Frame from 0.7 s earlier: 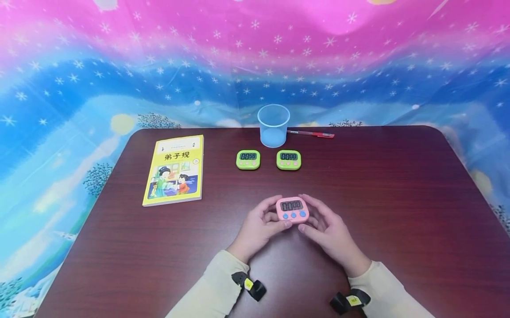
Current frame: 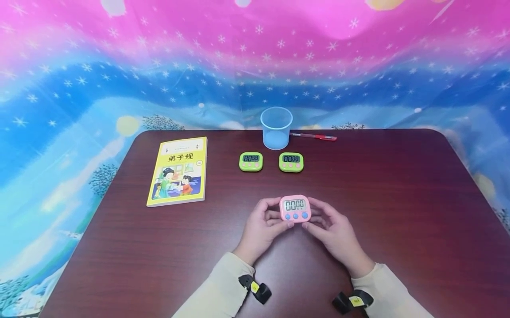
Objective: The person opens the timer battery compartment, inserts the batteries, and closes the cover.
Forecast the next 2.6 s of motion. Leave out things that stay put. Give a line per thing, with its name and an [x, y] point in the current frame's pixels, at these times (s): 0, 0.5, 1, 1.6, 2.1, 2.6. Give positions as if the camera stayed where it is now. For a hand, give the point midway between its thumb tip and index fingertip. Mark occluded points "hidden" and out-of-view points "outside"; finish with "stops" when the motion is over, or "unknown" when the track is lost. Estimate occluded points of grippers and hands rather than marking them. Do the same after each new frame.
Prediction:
pink digital timer: [295, 208] [306, 201] [326, 192] [335, 181] [342, 173] [345, 166]
left hand: [290, 212] [303, 206] [320, 196] [329, 186] [336, 177] [339, 171]
right hand: [307, 212] [320, 207] [339, 198] [351, 187] [356, 178] [359, 172]

